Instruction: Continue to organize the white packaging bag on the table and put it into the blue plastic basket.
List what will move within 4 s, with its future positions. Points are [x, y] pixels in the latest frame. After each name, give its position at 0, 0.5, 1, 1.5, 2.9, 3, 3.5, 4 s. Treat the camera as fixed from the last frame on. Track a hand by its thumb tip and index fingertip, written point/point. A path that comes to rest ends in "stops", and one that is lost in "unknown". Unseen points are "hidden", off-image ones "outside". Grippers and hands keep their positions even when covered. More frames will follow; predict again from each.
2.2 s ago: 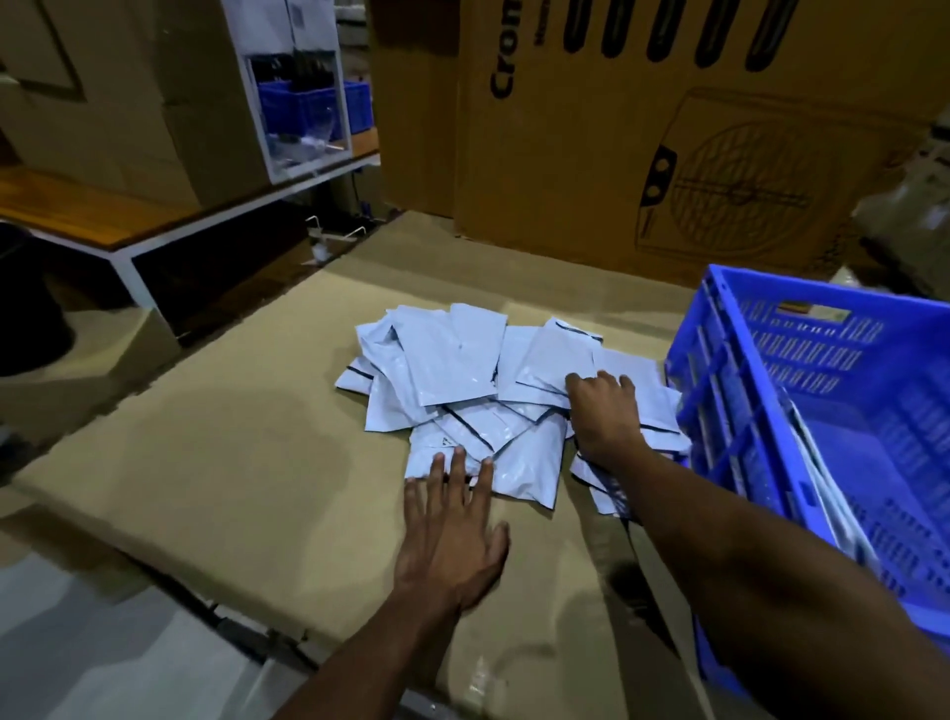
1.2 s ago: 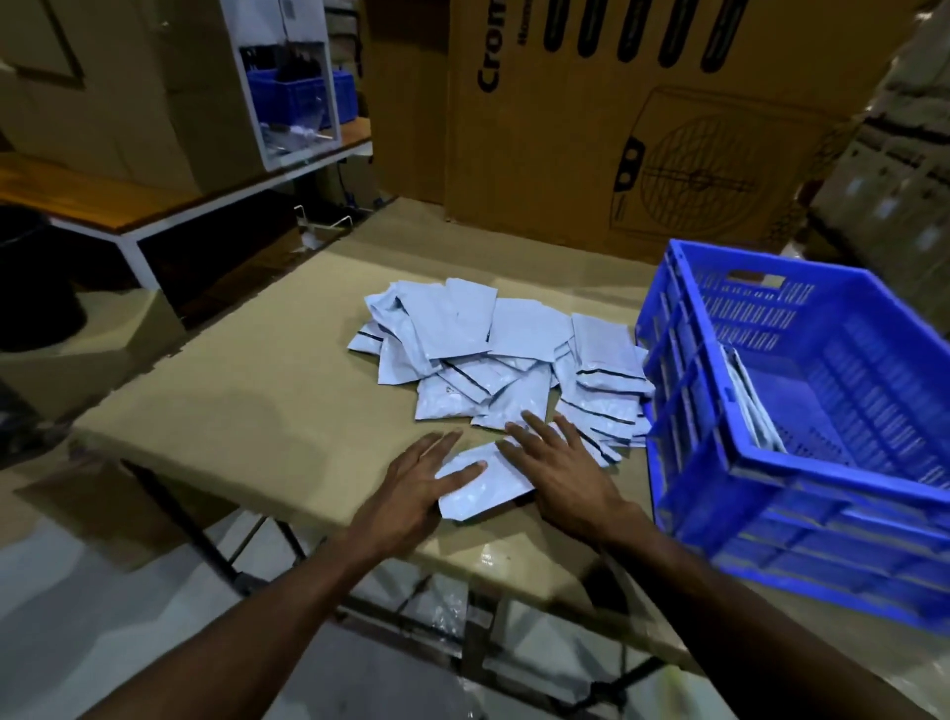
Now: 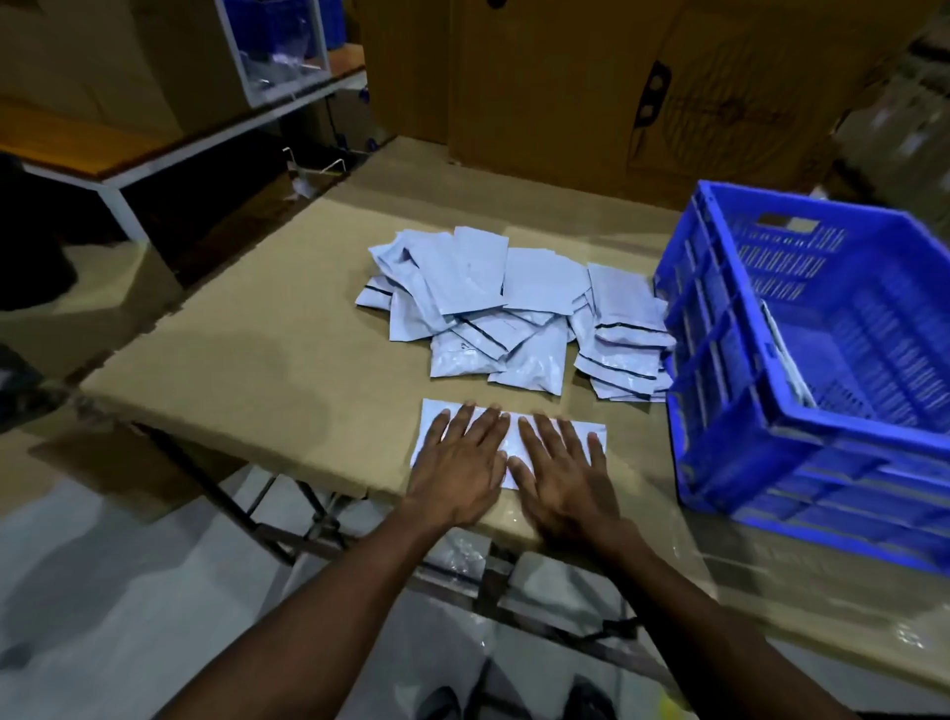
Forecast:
white packaging bag: [509, 445] [505, 447] [506, 448] [507, 449] [508, 406] [503, 409] [515, 453] [519, 449]
left hand: [501, 453]/[499, 421] [455, 443]/[451, 400] [455, 442]/[450, 400] [493, 439]/[491, 412] [447, 422]/[407, 366] [452, 424]/[408, 364] [455, 423]/[443, 388] [480, 426]/[481, 402]
right hand: [518, 458]/[526, 429] [504, 448]/[527, 403] [531, 454]/[542, 413] [504, 451]/[508, 413] [530, 442]/[511, 426] [549, 432]/[513, 413] [502, 428]/[496, 401] [485, 449]/[495, 414]

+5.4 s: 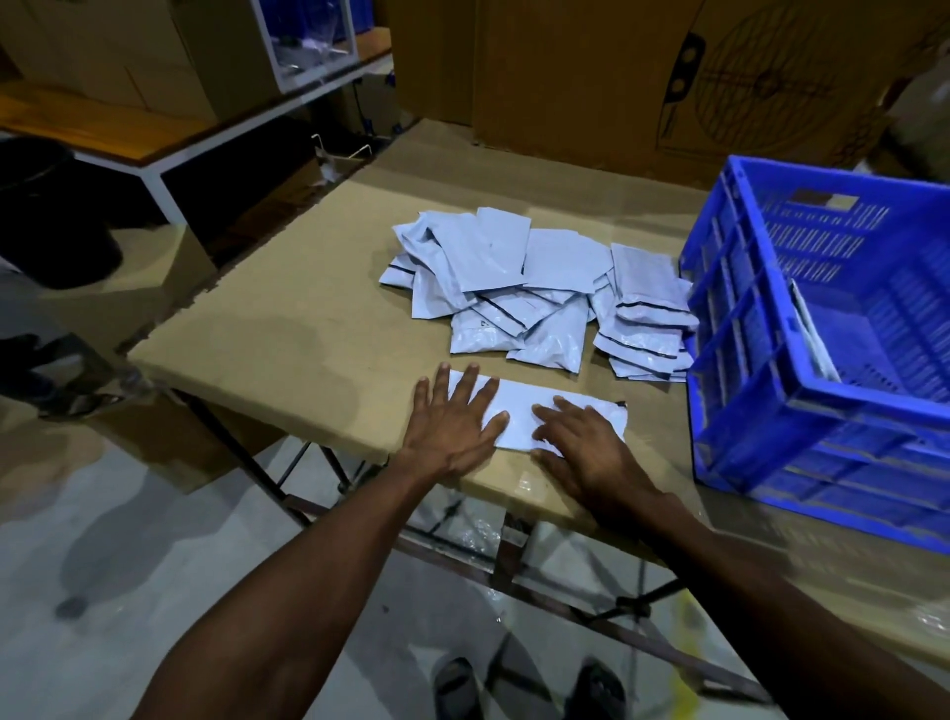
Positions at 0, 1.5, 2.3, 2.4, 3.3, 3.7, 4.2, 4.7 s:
white packaging bag: [531, 416] [796, 214] [864, 311] [857, 318] [827, 334] stops
white packaging bag: [561, 260] [561, 260] [561, 260] [561, 260] [561, 260] [561, 260] [555, 256] [534, 333]
left hand: [502, 412]/[490, 374] [589, 414]/[571, 352] [634, 410]/[616, 359] [633, 410]/[614, 359] [531, 399]/[518, 359] [495, 388]/[474, 360] [495, 387]/[475, 354] [472, 406]/[484, 340]
right hand: [538, 448]/[537, 437] [806, 216]/[784, 193] [855, 340]/[821, 324] [836, 349]/[823, 338] [637, 257]/[634, 236] [589, 314]/[580, 292] [595, 310]/[585, 307] [491, 412]/[495, 396]

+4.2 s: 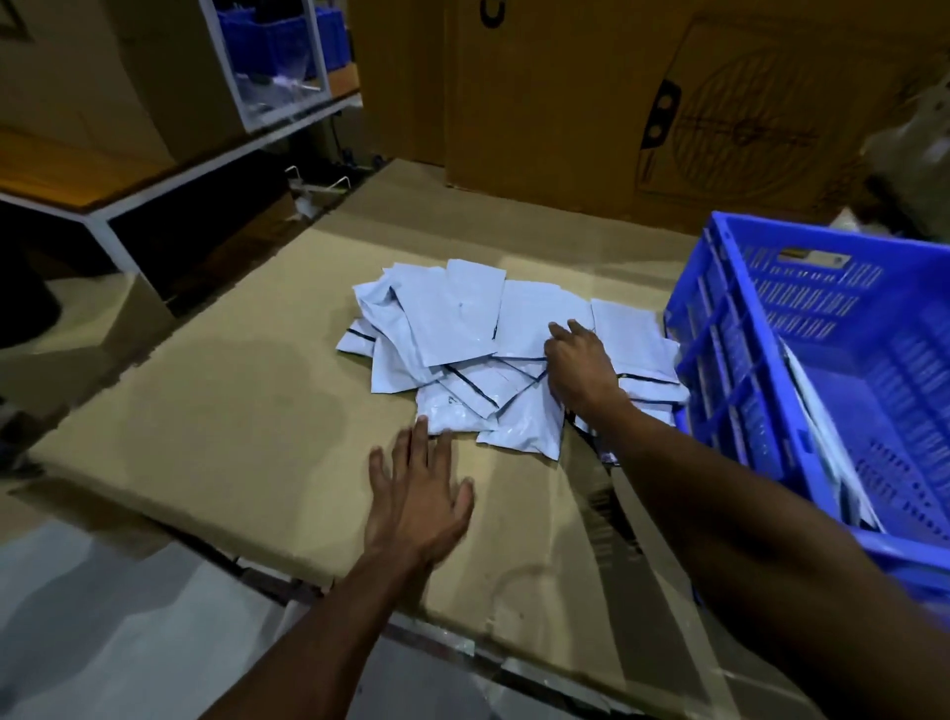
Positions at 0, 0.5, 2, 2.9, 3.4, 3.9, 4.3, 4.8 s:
white packaging bag: [531, 319] [505, 424] [501, 526] [506, 530] [503, 533] [500, 529] [506, 523] [509, 511]
left hand: [464, 480]/[442, 436] [438, 500]/[450, 425] [498, 515]/[498, 480] [451, 512]/[435, 459] [469, 501]/[461, 467] [474, 532]/[465, 473] [478, 542]/[465, 463] [420, 514]/[464, 475]
right hand: [576, 380]/[566, 377] [456, 521]/[461, 499] [517, 541]/[525, 500] [493, 543]/[500, 483] [505, 545]/[513, 476] [516, 562]/[540, 484] [523, 557]/[526, 551] [515, 568]/[491, 559]

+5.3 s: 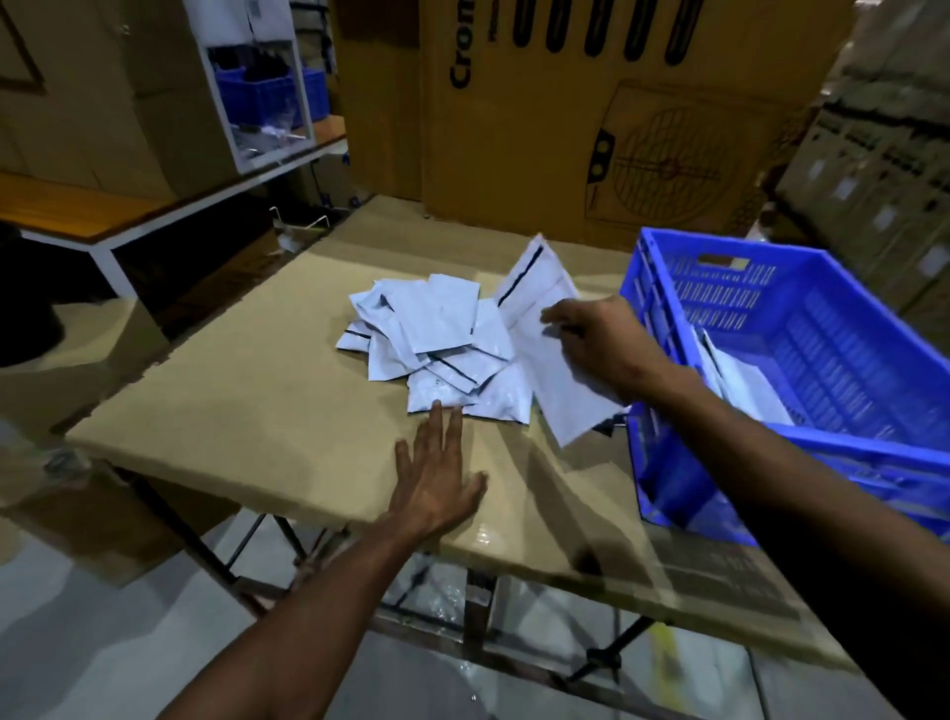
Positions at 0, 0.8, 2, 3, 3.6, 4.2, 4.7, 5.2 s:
white packaging bag: [751, 389] [751, 389] [751, 389] [777, 402] [756, 384] [758, 389] [740, 389] [740, 396]
white packaging bag: [558, 341] [780, 316] [726, 374] [718, 374] [718, 374] hidden hidden hidden
left hand: [484, 470]/[451, 407] [576, 453]/[559, 402] [573, 451]/[553, 417] [572, 454]/[552, 423] stops
right hand: [574, 328]/[548, 318] [797, 332]/[769, 312] [750, 350]/[740, 328] [726, 414]/[735, 389] [753, 358]/[764, 353] [738, 364]/[746, 369] [714, 369]/[717, 343] [709, 369]/[725, 334]

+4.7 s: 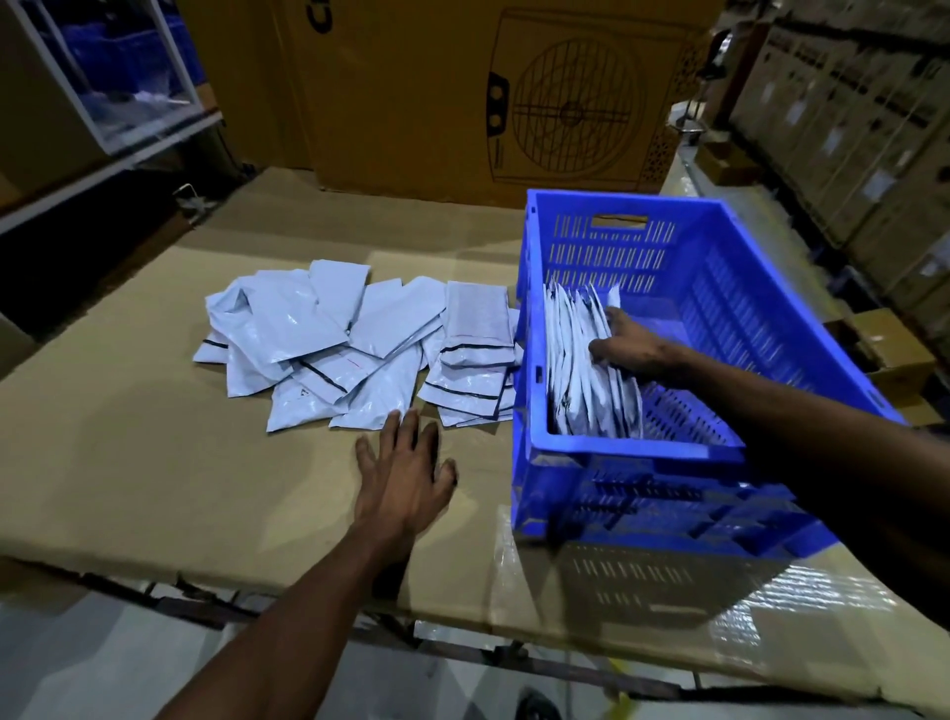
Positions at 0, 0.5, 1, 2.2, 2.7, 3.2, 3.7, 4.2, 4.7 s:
white packaging bag: [398, 315] [398, 315] [398, 315] [398, 315] [407, 320] [382, 374] [376, 470] [378, 488] [381, 489]
left hand: [448, 461]/[432, 427] [447, 461]/[432, 428] [447, 461]/[433, 427] [328, 459]/[318, 424] [328, 446]/[314, 394] [307, 453]/[285, 384] [234, 499]/[285, 439] [298, 466]/[313, 445] [324, 491]/[332, 464]
right hand: [597, 352]/[606, 319] [594, 351]/[616, 308] [596, 350]/[602, 298] [369, 306]/[383, 290] [409, 361]/[388, 341] [322, 451]/[320, 439] [363, 508]/[329, 459] [300, 485]/[321, 448] [337, 503]/[355, 461]

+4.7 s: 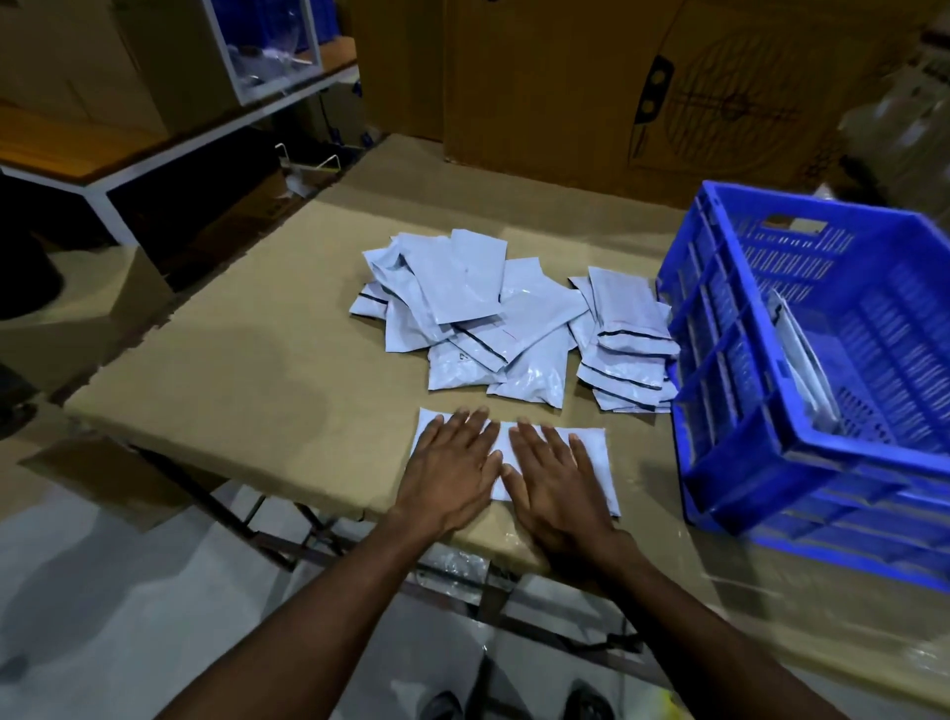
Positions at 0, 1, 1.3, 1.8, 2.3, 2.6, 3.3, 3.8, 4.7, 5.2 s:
white packaging bag: [514, 462] [509, 460] [506, 454] [507, 453] [509, 440] [515, 439] [524, 442] [509, 466] [511, 450] [532, 438]
left hand: [493, 454]/[488, 430] [463, 452]/[450, 412] [461, 449]/[447, 409] [478, 454]/[473, 425] [462, 474]/[459, 417] [436, 465]/[457, 421] [463, 450]/[442, 402] [498, 457]/[497, 434] [499, 471]/[479, 400] [459, 455]/[487, 411]
right hand: [510, 467]/[515, 430] [498, 466]/[498, 425] [546, 475]/[555, 429] [515, 472]/[527, 424] [545, 479]/[527, 427] [539, 506]/[502, 497] [555, 432]/[524, 407] [503, 477]/[493, 440] [537, 499]/[539, 494] [536, 506]/[523, 501]

